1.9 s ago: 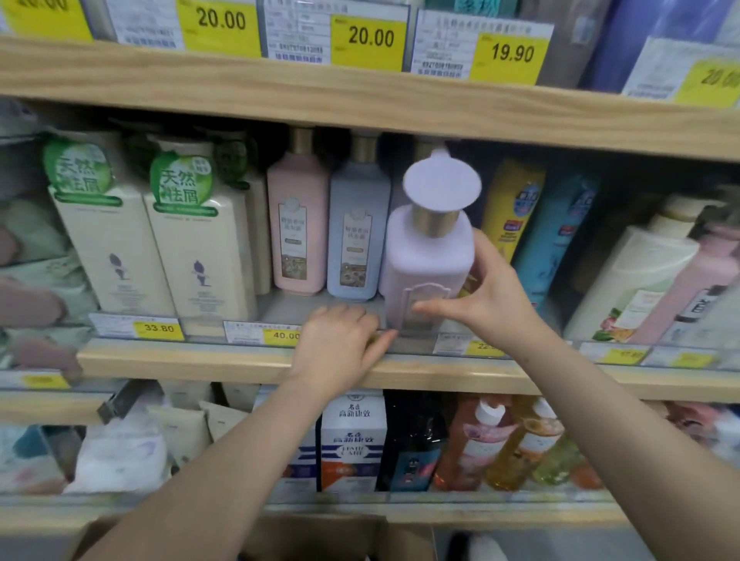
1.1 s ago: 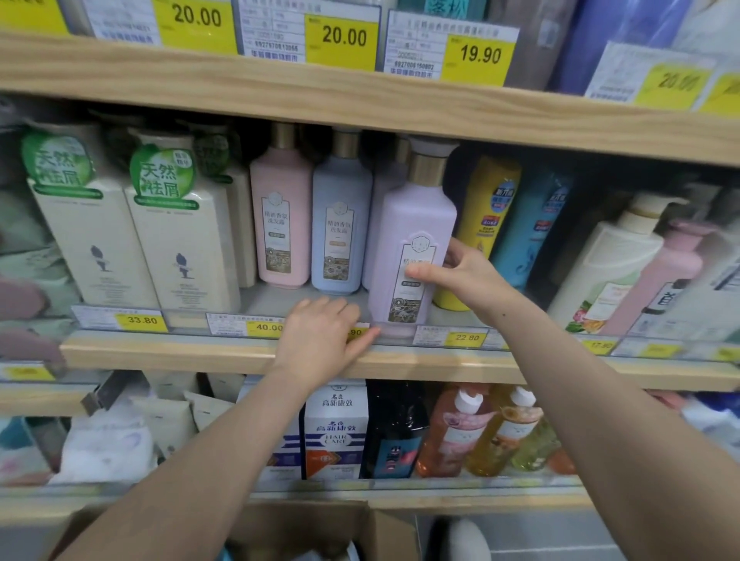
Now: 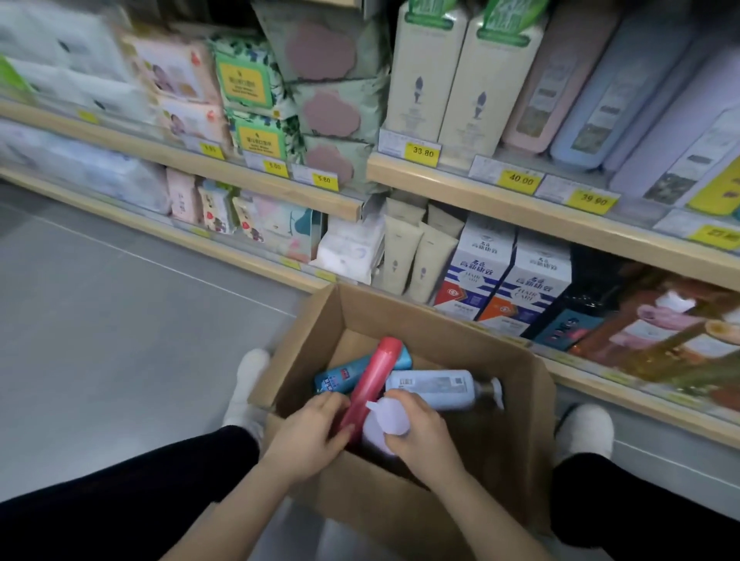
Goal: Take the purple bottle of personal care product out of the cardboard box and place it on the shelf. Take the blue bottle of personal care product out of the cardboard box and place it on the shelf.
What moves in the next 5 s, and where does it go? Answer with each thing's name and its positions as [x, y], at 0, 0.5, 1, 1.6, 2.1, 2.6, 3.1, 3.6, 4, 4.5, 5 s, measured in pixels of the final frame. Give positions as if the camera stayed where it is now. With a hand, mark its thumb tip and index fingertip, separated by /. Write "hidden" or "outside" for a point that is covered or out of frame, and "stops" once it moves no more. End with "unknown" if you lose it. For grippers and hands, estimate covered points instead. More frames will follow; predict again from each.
purple pump bottle: [383, 430] [428, 398] [459, 362] [494, 277] [509, 299] [578, 134] [595, 100] [572, 120] [580, 120] [586, 129] [586, 129]
left hand: [354, 428]/[349, 408] [418, 440]/[426, 382] [456, 399]/[465, 357] [515, 334]/[479, 269] [536, 345]/[520, 271] [629, 187]/[601, 83] [629, 138]/[633, 28] [609, 152]/[604, 85] [630, 152]/[618, 84] [491, 338]/[491, 316] [436, 416]/[436, 376]
right hand: [385, 432]/[386, 395] [452, 323]/[446, 288] [500, 340]/[474, 276] [500, 264]/[543, 230] [530, 278]/[558, 221] [717, 219]/[724, 199] [683, 225]/[686, 210] [681, 221]/[689, 203] [675, 220]/[690, 199] [580, 345]/[587, 322] [522, 392]/[536, 358]

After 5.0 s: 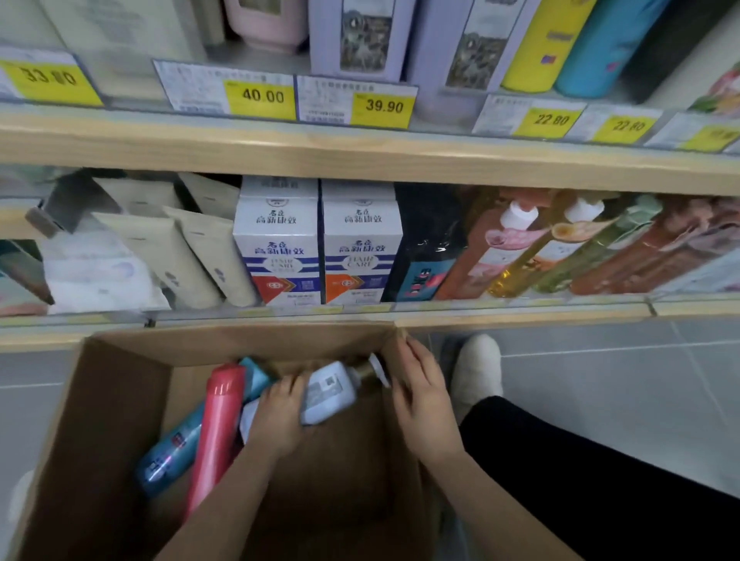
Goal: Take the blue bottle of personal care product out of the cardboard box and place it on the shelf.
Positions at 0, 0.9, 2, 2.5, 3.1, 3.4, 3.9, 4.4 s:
light blue pump bottle: [310, 399] [265, 436] [284, 333] hidden outside outside outside outside
left hand: [317, 433]/[306, 381] [302, 474]/[266, 327] [281, 450]/[298, 289] outside outside outside outside [156, 383]/[126, 324]
right hand: [393, 380]/[397, 334] [320, 415]/[329, 284] [278, 357]/[272, 182] unknown

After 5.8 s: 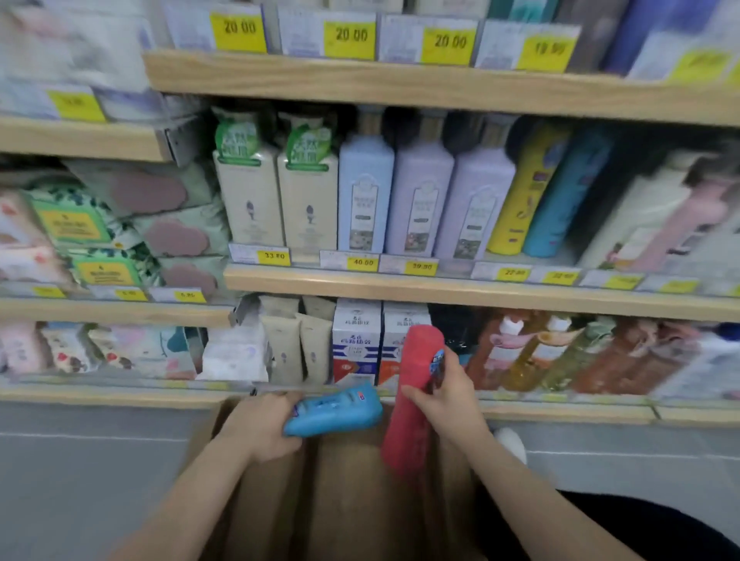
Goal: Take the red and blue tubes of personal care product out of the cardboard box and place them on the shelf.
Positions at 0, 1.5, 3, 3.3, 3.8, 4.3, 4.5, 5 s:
red shampoo tube: [413, 397] [553, 197] stops
teal blue shampoo tube: [330, 413] [448, 309] [451, 311] [451, 311] [451, 313] [450, 314] [463, 310] [526, 247]
left hand: [305, 435]/[309, 396] [407, 323]/[426, 286] [411, 320]/[430, 286] [412, 319]/[431, 285] [413, 319]/[433, 285] [413, 320]/[432, 286] [421, 313]/[442, 280] [527, 232]/[510, 183]
right hand: [399, 392]/[423, 352] [531, 196]/[563, 197] [519, 219]/[536, 208] [527, 223]/[549, 207] [518, 228]/[542, 215] [507, 229]/[549, 221] [502, 265]/[537, 229] [509, 299]/[535, 266]

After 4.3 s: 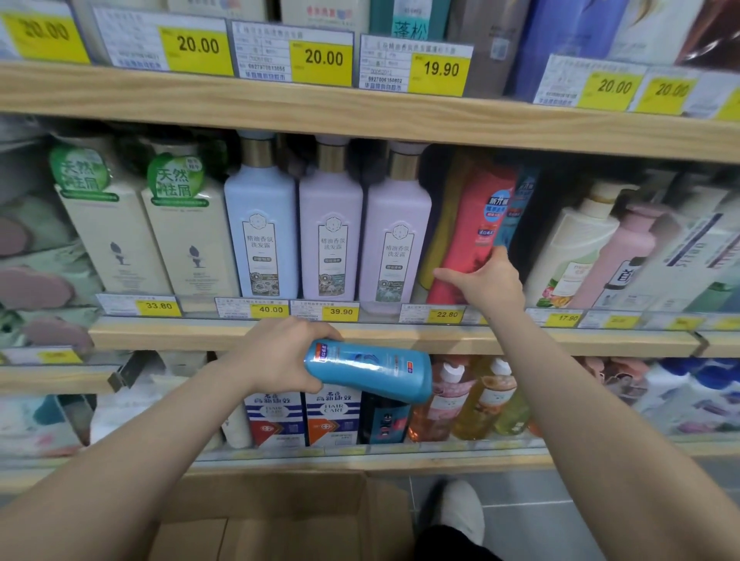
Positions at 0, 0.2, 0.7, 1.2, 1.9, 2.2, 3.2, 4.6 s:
teal blue shampoo tube: [369, 370] [380, 367] [434, 296] [574, 252] [523, 239] stops
left hand: [323, 380]/[349, 336] [329, 374]/[357, 330] [431, 281]/[410, 222] [495, 263]/[474, 228] [468, 306]/[443, 260] [463, 303]/[445, 259] [478, 292]/[452, 252] [288, 279]/[250, 223]
right hand: [433, 267]/[480, 257] [419, 313]/[459, 269] [423, 357]/[453, 315] [553, 266]/[582, 240] [508, 248]/[542, 231] [515, 269]/[548, 255] [497, 283]/[527, 271] [315, 257]/[363, 206]

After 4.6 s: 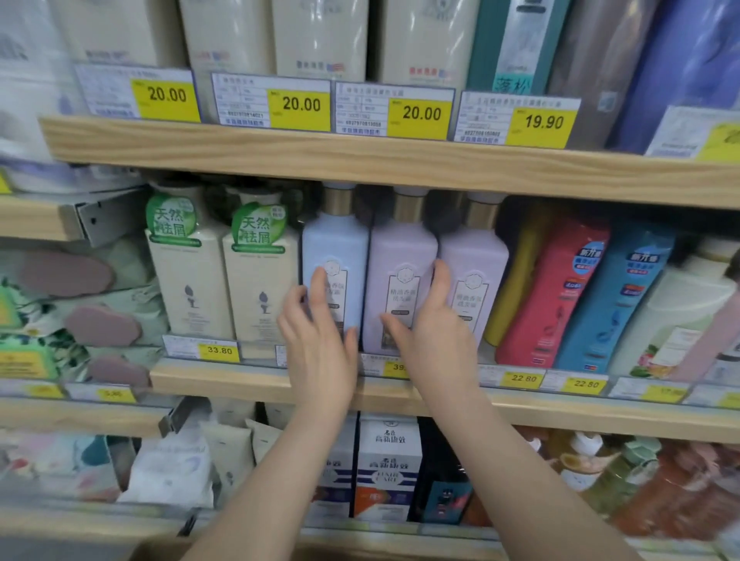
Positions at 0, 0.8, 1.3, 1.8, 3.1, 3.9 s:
left hand: [352, 330]/[320, 271] [221, 324]/[160, 279] [228, 329]/[151, 263] [230, 322]/[154, 255] [357, 332]/[345, 257] [349, 322]/[349, 259]
right hand: [384, 309]/[438, 257] [272, 312]/[308, 251] [240, 291]/[246, 207] [249, 282]/[258, 210] [396, 328]/[437, 262] [427, 318]/[503, 269]

